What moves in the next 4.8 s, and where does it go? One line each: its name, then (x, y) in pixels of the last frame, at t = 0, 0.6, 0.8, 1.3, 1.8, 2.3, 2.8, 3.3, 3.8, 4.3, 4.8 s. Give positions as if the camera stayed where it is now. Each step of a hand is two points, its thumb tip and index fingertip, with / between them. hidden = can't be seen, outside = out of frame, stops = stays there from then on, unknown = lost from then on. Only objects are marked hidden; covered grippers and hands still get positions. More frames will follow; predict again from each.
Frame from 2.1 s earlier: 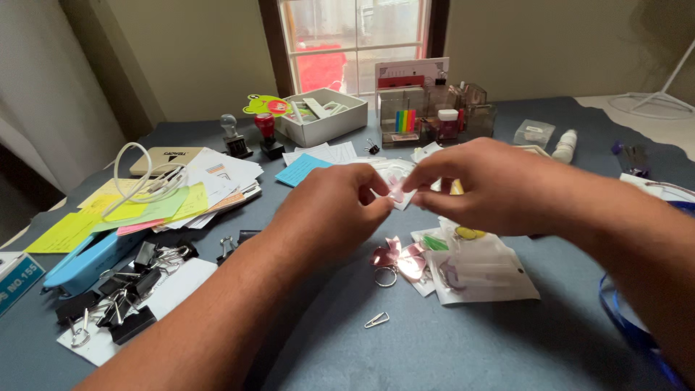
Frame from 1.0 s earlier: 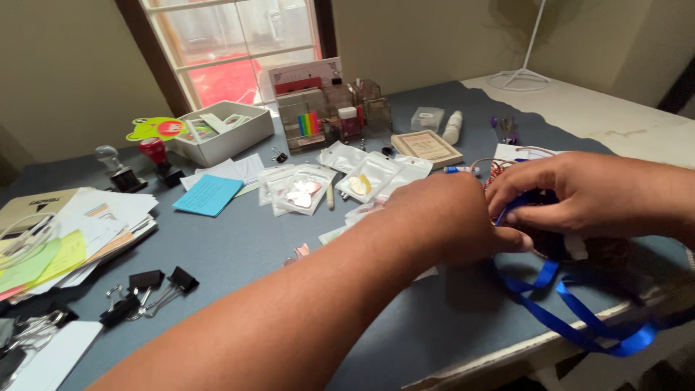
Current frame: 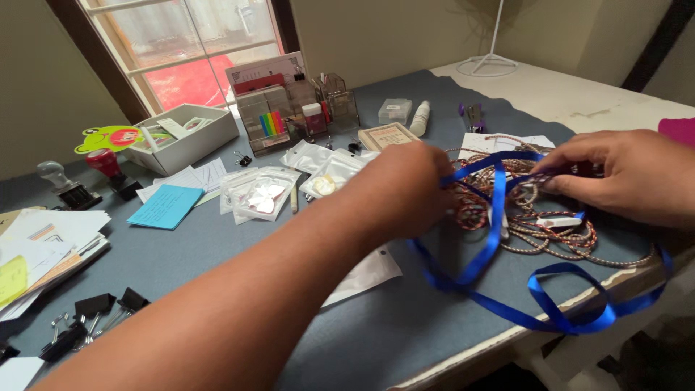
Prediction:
blue ribbon lanyard with white clip: (498, 190) (474, 190) (453, 230) (333, 245) (224, 260) (240, 224) (232, 206) (234, 204) (250, 207) (251, 203) (261, 234)
left hand: (450, 202)/(446, 185) (395, 191)/(382, 209) (388, 153)/(396, 177) (192, 147)/(177, 168) (229, 199)/(219, 183) (262, 200)/(272, 197) (231, 171)/(242, 177) (235, 171)/(250, 171) (253, 202)/(264, 157) (261, 204)/(269, 190) (184, 210)/(191, 207)
right hand: (547, 190)/(541, 176) (540, 178)/(544, 162) (512, 194)/(498, 151) (505, 128)/(497, 130) (316, 163)/(310, 166) (266, 191)/(254, 189) (283, 185)/(286, 173) (276, 211)/(287, 194) (283, 170)/(284, 159) (299, 156)/(295, 145) (339, 135)/(339, 129)

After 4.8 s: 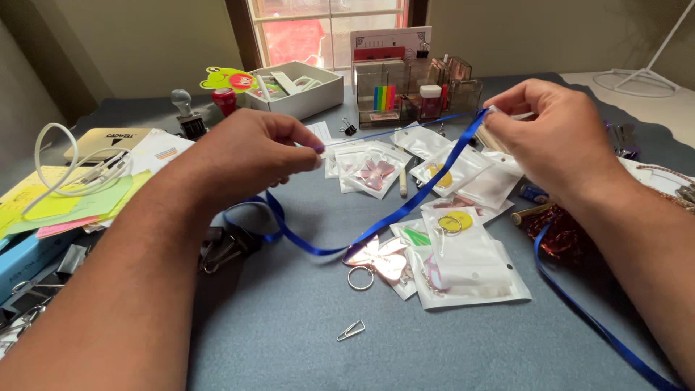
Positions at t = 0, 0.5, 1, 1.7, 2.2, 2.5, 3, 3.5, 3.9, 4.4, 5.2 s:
blue ribbon lanyard with white clip: (407, 206) (391, 206) (373, 176) (413, 201) (418, 192) (412, 189) (416, 182) (386, 180) (405, 186) (400, 172) (400, 139)
left hand: (318, 162)/(320, 161) (267, 153)/(262, 160) (318, 148)/(293, 120) (425, 154)/(418, 141) (423, 144)/(419, 133) (424, 148)/(420, 133) (418, 148)/(416, 135) (373, 146)/(373, 138) (419, 159)/(395, 127) (424, 152)/(419, 135) (406, 149)/(407, 125)
right hand: (489, 118)/(487, 112) (536, 117)/(542, 114) (498, 125)/(483, 113) (435, 148)/(420, 134) (433, 153)/(425, 147) (430, 159)/(416, 144) (441, 140)/(427, 128) (455, 136)/(451, 131) (446, 144)/(442, 133) (434, 153)/(423, 141) (444, 145)/(432, 137)

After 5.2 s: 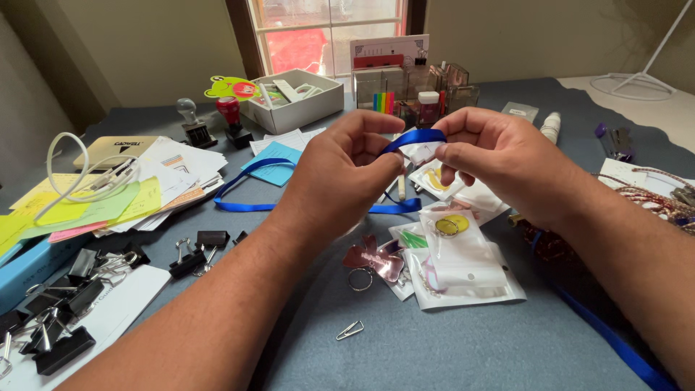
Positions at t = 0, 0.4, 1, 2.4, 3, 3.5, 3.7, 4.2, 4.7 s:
blue ribbon lanyard with white clip: (396, 148) (420, 145) (419, 152) (403, 162) (400, 152) (399, 153) (399, 152) (385, 151) (384, 148)
left hand: (402, 157)/(403, 134) (409, 138)/(413, 143) (410, 164)/(408, 170) (434, 169)/(410, 145) (418, 156)/(411, 139) (425, 158)/(417, 139) (430, 154)/(422, 137) (417, 148)/(410, 137) (416, 146)/(411, 135)
right hand: (440, 153)/(428, 145) (443, 148)/(431, 142) (439, 152)/(431, 147) (437, 142)/(420, 144) (445, 139)/(426, 136) (449, 134)/(431, 141) (451, 134)/(433, 138) (430, 151)/(417, 141) (432, 155)/(423, 143)

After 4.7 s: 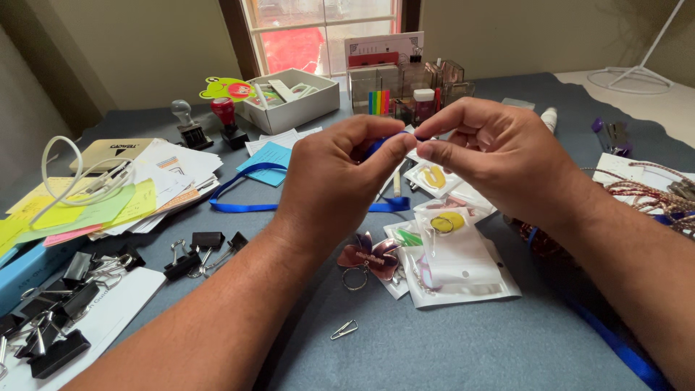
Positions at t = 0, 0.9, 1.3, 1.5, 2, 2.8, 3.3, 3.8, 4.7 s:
blue ribbon lanyard with white clip: (378, 147) (384, 203) (376, 148) (376, 150) (387, 157) (389, 162) (250, 208) (419, 132) (387, 141)
left hand: (409, 144)/(405, 134) (409, 137)/(405, 138) (406, 137)/(404, 136) (406, 139)/(402, 134) (420, 149)/(412, 140) (425, 148)/(425, 128) (426, 147)/(429, 124) (415, 146)/(416, 119) (417, 137)/(410, 117)
right hand: (426, 153)/(417, 141) (427, 141)/(420, 134) (422, 143)/(412, 147) (423, 146)/(410, 152) (435, 133)/(414, 151) (438, 127)/(415, 139) (438, 131)/(423, 141) (441, 123)/(427, 130) (442, 114)/(425, 131)

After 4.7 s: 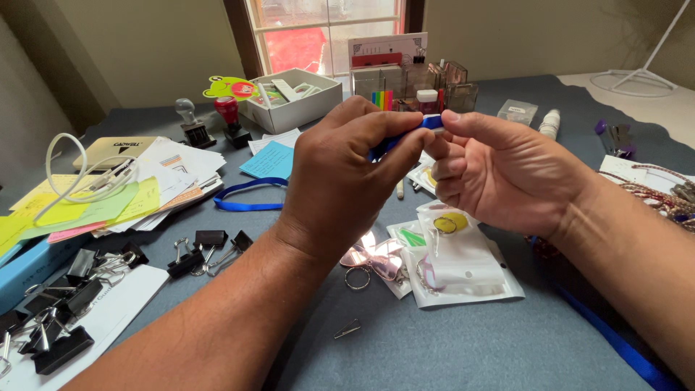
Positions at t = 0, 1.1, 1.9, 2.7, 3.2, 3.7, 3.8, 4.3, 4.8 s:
blue ribbon lanyard with white clip: (393, 140) (393, 153) (400, 157) (396, 153) (409, 130) (384, 144) stops
left hand: (424, 136)/(417, 116) (429, 142)/(420, 127) (430, 155)/(422, 138) (421, 151)/(417, 136) (367, 136)/(374, 141) (318, 166)/(320, 166) (311, 166)/(310, 171) (289, 165)/(289, 175) (273, 159)/(275, 172)
right hand: (449, 113)/(431, 130) (444, 131)/(424, 144) (439, 136)/(429, 151) (440, 132)/(429, 140) (474, 117)/(470, 123) (508, 111)/(511, 114) (510, 112)/(514, 115) (516, 118)/(519, 121) (517, 122)/(522, 123)

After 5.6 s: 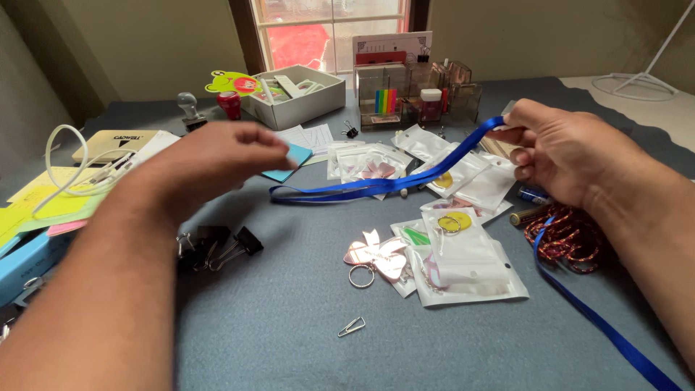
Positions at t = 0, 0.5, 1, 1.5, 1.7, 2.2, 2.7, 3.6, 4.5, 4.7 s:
blue ribbon lanyard with white clip: (402, 182) (415, 175) (415, 170) (414, 175) (414, 177) (399, 183) (398, 184) (412, 145) (434, 152) (435, 150)
left hand: (289, 165)/(288, 159) (431, 146)/(426, 148) (434, 152)/(415, 153) (428, 153)/(411, 140) (427, 152)/(417, 142) (418, 150)/(412, 151) (415, 153)/(416, 159) (422, 153)/(404, 149) (428, 151)/(433, 140) (428, 154)/(441, 139)
right hand: (505, 118)/(502, 126) (451, 133)/(445, 136) (447, 134)/(437, 134) (448, 136)/(433, 137) (452, 134)/(433, 138) (455, 134)/(434, 120) (454, 137)/(438, 136) (437, 138)/(414, 156) (451, 137)/(428, 159) (457, 130)/(428, 155)

